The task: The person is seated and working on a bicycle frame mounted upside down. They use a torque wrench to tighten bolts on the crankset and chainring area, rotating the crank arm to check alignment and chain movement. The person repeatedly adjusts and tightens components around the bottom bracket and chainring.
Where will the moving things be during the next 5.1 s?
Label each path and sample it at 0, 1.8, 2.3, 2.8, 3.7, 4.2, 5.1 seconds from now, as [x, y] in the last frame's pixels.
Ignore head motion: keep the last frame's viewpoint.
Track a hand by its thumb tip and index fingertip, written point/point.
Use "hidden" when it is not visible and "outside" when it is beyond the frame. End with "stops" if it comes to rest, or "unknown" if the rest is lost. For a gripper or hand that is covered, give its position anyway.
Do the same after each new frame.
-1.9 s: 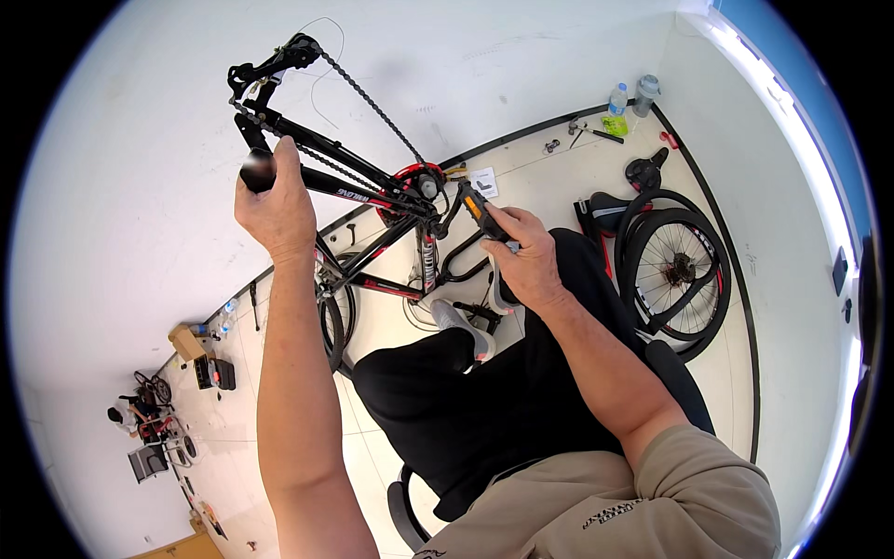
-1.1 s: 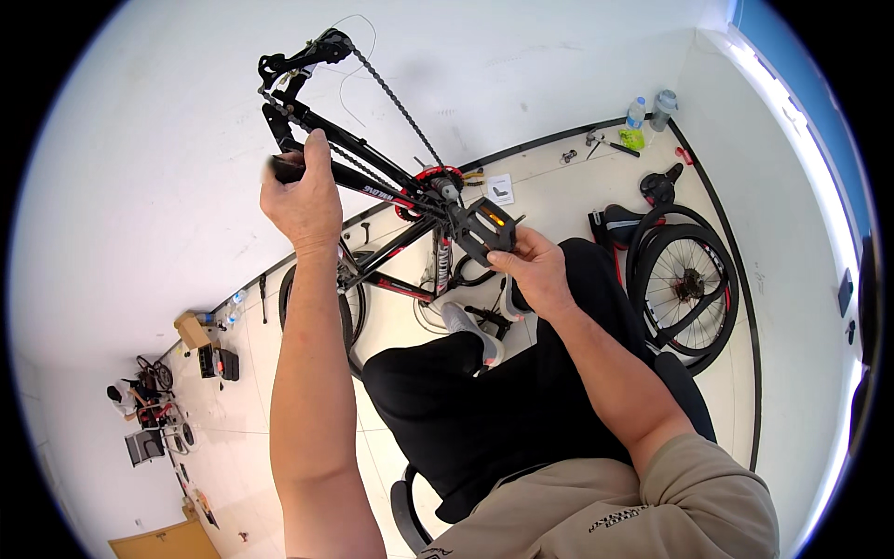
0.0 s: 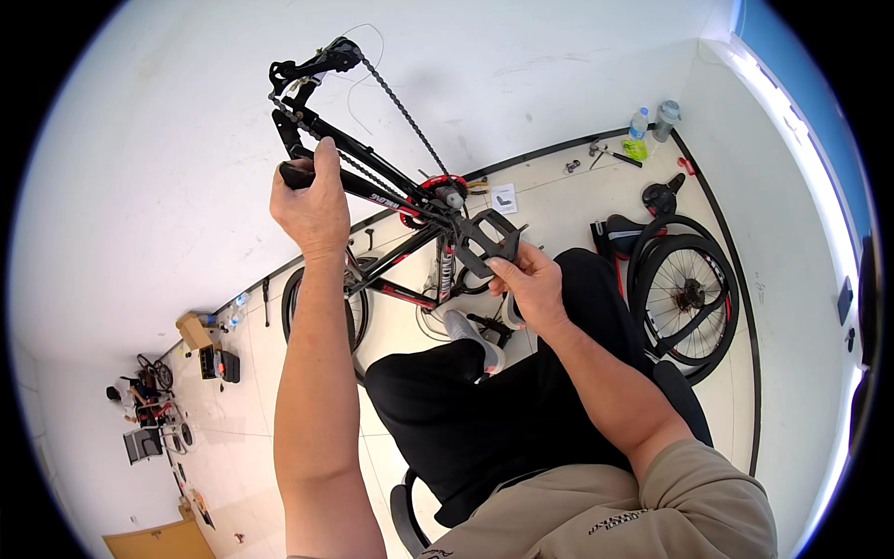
right hand: [493, 262]/[495, 254] [481, 281]/[498, 244] [483, 274]/[484, 256] [500, 259]/[482, 267] [499, 264]/[507, 234] [490, 275]/[503, 232] [489, 267]/[483, 256]

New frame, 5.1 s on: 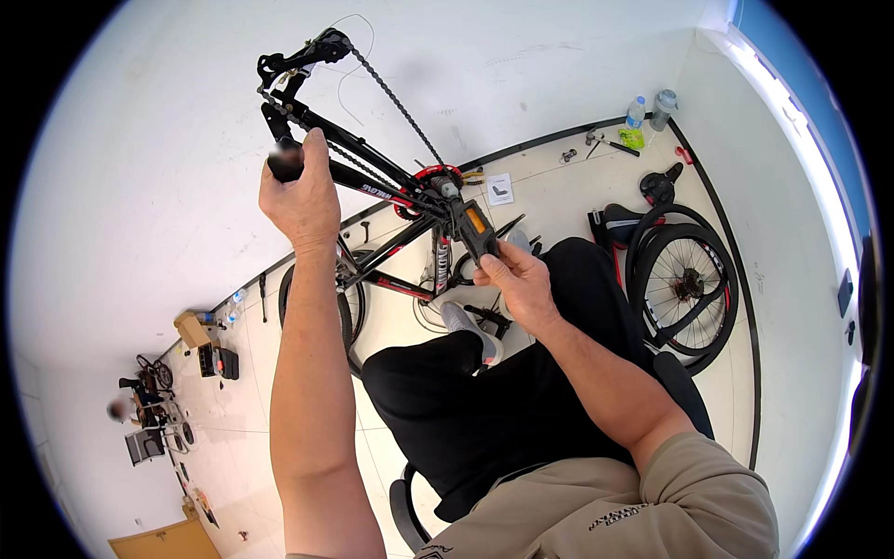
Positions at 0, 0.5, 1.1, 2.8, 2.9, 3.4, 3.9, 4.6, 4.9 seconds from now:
right hand: [486, 257]/[480, 247] [502, 247]/[484, 247] [511, 240]/[491, 234] [475, 235]/[464, 212] [476, 233]/[466, 214] [483, 222]/[489, 224] [487, 259]/[501, 211] [482, 258]/[491, 226] [483, 260]/[488, 232]

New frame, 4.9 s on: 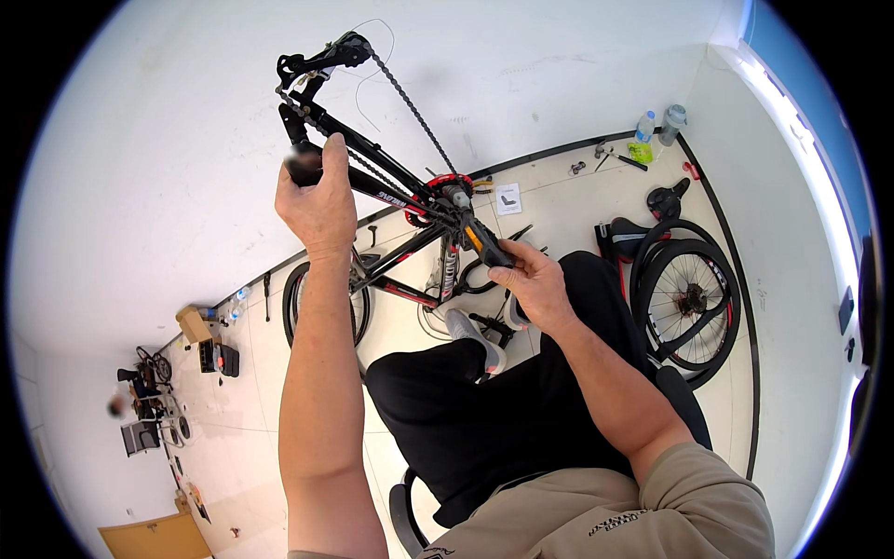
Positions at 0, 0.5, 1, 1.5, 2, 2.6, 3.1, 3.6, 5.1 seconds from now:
right hand: [492, 270]/[498, 243] [503, 259]/[497, 254] [510, 255]/[500, 254] [507, 263]/[516, 234] [494, 275]/[510, 239] [498, 266]/[494, 262] [514, 251]/[489, 264] [511, 257]/[498, 246] [509, 254]/[485, 263]

